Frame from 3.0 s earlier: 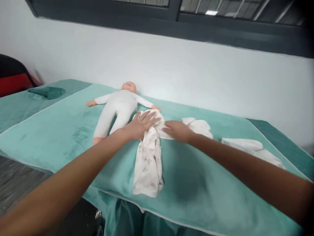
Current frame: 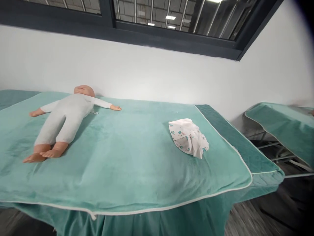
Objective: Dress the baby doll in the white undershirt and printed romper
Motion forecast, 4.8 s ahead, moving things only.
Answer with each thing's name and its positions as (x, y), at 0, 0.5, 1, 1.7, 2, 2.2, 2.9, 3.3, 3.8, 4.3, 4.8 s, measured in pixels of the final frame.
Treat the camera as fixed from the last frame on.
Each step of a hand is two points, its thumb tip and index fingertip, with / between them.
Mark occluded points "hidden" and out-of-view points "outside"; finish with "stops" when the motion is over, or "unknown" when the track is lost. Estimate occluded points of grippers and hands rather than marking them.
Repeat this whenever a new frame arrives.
white baby shirt with teal print: (185, 136) (185, 136) (186, 138) (151, 129) (148, 129) (144, 128) (137, 138) (136, 137) (128, 135) (116, 133) (129, 143)
white baby pants with teal print: hidden hidden hidden hidden hidden hidden (174, 132) (189, 133) (181, 146) (193, 150) (195, 150)

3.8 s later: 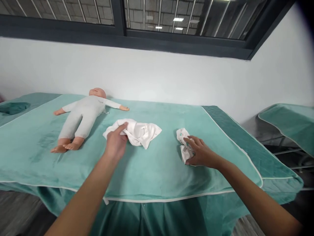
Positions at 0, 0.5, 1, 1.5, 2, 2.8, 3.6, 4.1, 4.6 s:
white baby shirt with teal print: (135, 132) (126, 129) (137, 138) (148, 127) (153, 139) (146, 133) (146, 131) stops
white baby pants with teal print: (185, 146) (198, 149) (200, 149) stops
left hand: (129, 122)/(127, 123) (133, 112)/(133, 110) (135, 124)/(143, 120) (144, 102)/(146, 100) (125, 117)/(125, 119) (138, 120)/(138, 119) (143, 119)/(138, 115) (134, 126)/(131, 121) (134, 127)/(133, 124)
right hand: (186, 161)/(184, 139) (193, 149)/(194, 142) (145, 114)/(145, 112) (161, 101)/(157, 101) (179, 119)/(175, 119) (150, 121)/(153, 117) (146, 125)/(150, 119) (148, 138)/(152, 129) (151, 146)/(152, 148)

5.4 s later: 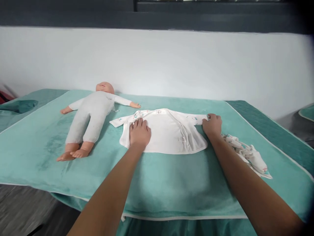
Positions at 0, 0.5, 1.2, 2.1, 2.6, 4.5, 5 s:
baby doll with white cloth body: (97, 107) (97, 107) (97, 107) (97, 107) (97, 107) (165, 119) (168, 127)
white baby shirt with teal print: (162, 132) (162, 133) (156, 132) (159, 131) (160, 131) (136, 133) (136, 133)
left hand: (147, 126)/(147, 122) (146, 127)/(147, 120) (131, 131)/(128, 126) (126, 125)/(127, 120) (120, 133)/(116, 128) (162, 124)/(160, 118) (160, 127)/(159, 124)
right hand: (205, 119)/(208, 115) (148, 125)/(145, 120) (140, 118)/(140, 114) (141, 118)/(139, 111) (138, 126)/(143, 118) unknown

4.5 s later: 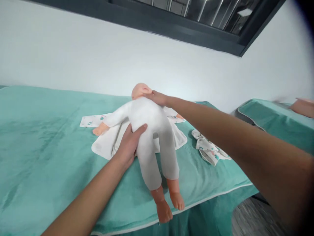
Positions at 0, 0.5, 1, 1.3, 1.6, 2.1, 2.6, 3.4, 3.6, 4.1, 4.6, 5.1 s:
baby doll with white cloth body: (149, 119) (152, 128) (158, 126) (157, 128) (158, 129) (153, 128) (149, 128) (142, 128) stops
white baby shirt with teal print: (118, 136) (118, 136) (129, 138) (127, 137) (125, 138) (124, 138) (126, 141) (156, 131) (163, 135) (132, 121) (132, 131) (131, 131)
left hand: (146, 124)/(143, 119) (144, 128)/(143, 126) (119, 123)/(118, 122) (109, 121)/(110, 119) (106, 119)/(106, 120) (112, 118)/(113, 120) (117, 125)/(118, 122) (145, 115)/(152, 115) (126, 129)/(125, 121) (124, 128)/(123, 130) (103, 134)/(101, 122) (87, 130)/(91, 116)

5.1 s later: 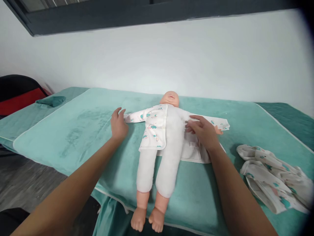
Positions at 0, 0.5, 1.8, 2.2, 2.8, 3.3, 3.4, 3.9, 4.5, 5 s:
baby doll with white cloth body: (167, 127) (167, 127) (157, 121) (161, 121) (163, 125) (163, 125) (163, 125) (163, 125) (163, 124) (166, 113)
white baby shirt with teal print: (157, 128) (195, 141) (196, 136) (194, 133) (167, 126) (162, 125) (161, 125) (163, 125) (161, 126) (165, 113)
left hand: (123, 122)/(127, 111) (190, 121)/(193, 113) (181, 112)/(184, 109) (192, 117)/(195, 109) (157, 103)/(160, 104) (137, 123)/(137, 114) (129, 124)/(129, 117) (118, 128)/(120, 119) (144, 131)/(148, 129) (154, 113)/(156, 111)
right hand: (191, 121)/(191, 116) (230, 114)/(229, 111) (222, 112)/(217, 119) (204, 117)/(196, 112) (190, 143)/(179, 129) (182, 132)/(181, 135) (182, 135)/(182, 139) (207, 174)/(208, 170) (183, 129)/(184, 129) (184, 114)/(181, 115)

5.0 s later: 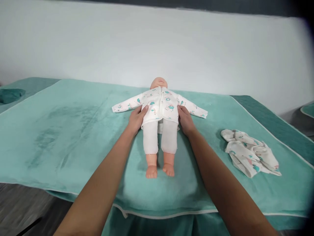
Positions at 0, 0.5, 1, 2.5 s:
left hand: (148, 106)/(149, 105) (142, 106)/(141, 103) (138, 126)/(135, 120) (160, 169)/(151, 143)
right hand: (177, 106)/(174, 108) (176, 105)/(176, 107) (184, 123)/(187, 122) (167, 166)/(179, 148)

